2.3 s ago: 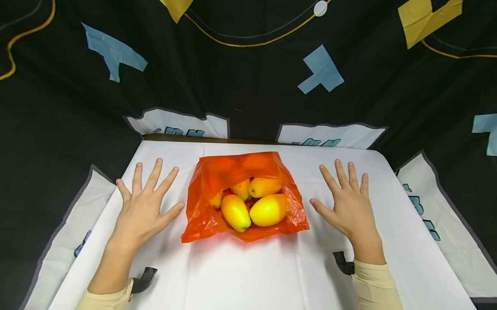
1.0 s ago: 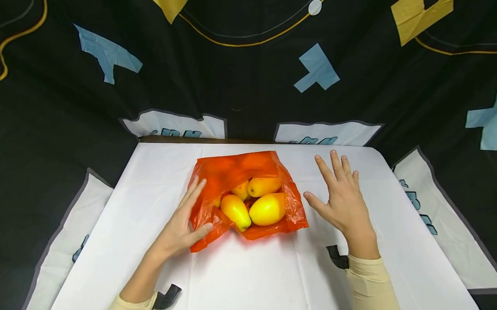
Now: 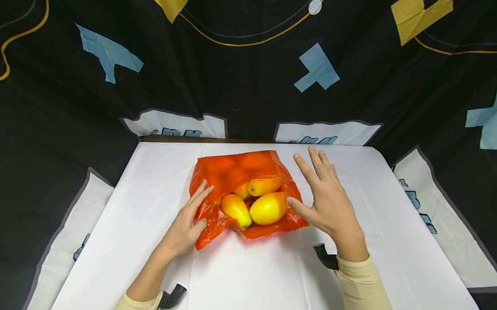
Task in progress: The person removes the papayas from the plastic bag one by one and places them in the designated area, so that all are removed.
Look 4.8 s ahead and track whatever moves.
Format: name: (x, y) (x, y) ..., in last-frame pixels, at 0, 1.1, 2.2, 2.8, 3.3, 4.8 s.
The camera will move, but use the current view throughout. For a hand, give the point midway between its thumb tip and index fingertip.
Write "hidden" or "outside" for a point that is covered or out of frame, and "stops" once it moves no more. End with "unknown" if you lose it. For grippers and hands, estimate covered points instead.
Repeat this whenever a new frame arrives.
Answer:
right hand: (285, 178) (256, 199) (239, 196) (233, 200) (229, 204) (223, 217)

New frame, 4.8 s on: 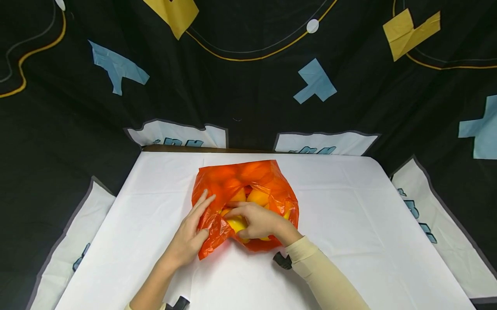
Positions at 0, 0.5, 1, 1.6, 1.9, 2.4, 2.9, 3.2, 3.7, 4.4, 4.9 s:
yellow papaya: (236, 221) (236, 222) (240, 222) (249, 216) (259, 205) (283, 190) (309, 180) (316, 182) (318, 191) (317, 200) (316, 202)
right hand: (224, 225) (224, 226) (227, 226) (238, 216) (250, 206) (274, 190) (300, 180) (307, 179) (309, 187) (309, 194) (308, 196)

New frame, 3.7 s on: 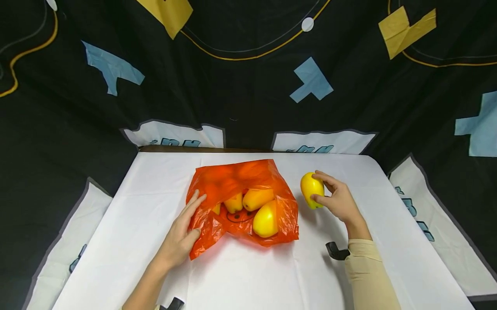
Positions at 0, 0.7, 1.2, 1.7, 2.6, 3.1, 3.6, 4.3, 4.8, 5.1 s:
yellow papaya: (313, 190) (312, 199) (312, 201) (305, 202) stops
right hand: (305, 186) (306, 193) (305, 195) (305, 193) (313, 170) (300, 168) (276, 182) (251, 204) (239, 214) (236, 214)

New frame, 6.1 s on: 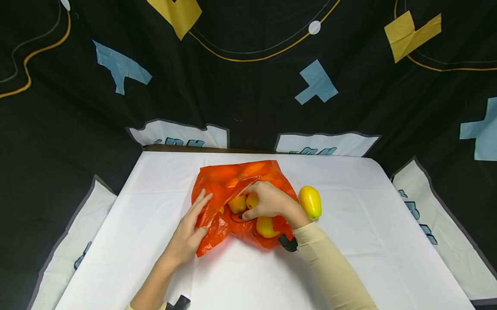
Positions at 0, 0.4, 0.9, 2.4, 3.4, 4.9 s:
yellow papaya: (237, 201) (237, 201) (237, 201) (234, 202) (245, 215) (253, 227)
right hand: (234, 206) (233, 204) (230, 205) (230, 209) (236, 215) (246, 227)

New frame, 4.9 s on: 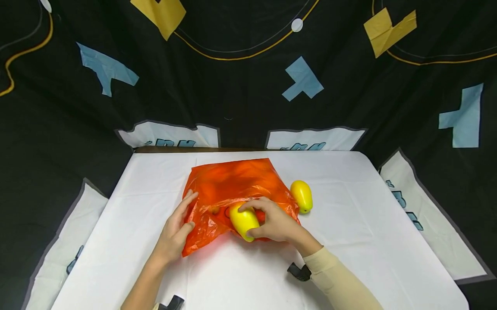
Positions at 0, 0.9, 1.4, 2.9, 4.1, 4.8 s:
yellow papaya: (244, 221) (263, 201) (289, 181) (327, 190) (325, 198) (336, 202)
right hand: (238, 222) (259, 205) (286, 184) (321, 188) (320, 192) (305, 181)

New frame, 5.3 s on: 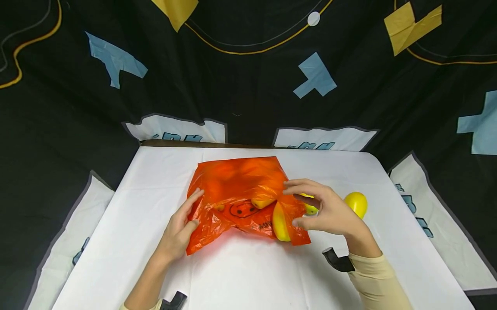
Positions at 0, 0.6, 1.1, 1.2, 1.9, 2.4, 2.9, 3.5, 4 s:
left hand: (195, 205) (195, 205) (196, 206) (196, 207) (206, 209) (204, 210) stops
right hand: (282, 208) (252, 220) (241, 203) (238, 201) (221, 196) (223, 202) (214, 198) (210, 200) (212, 202)

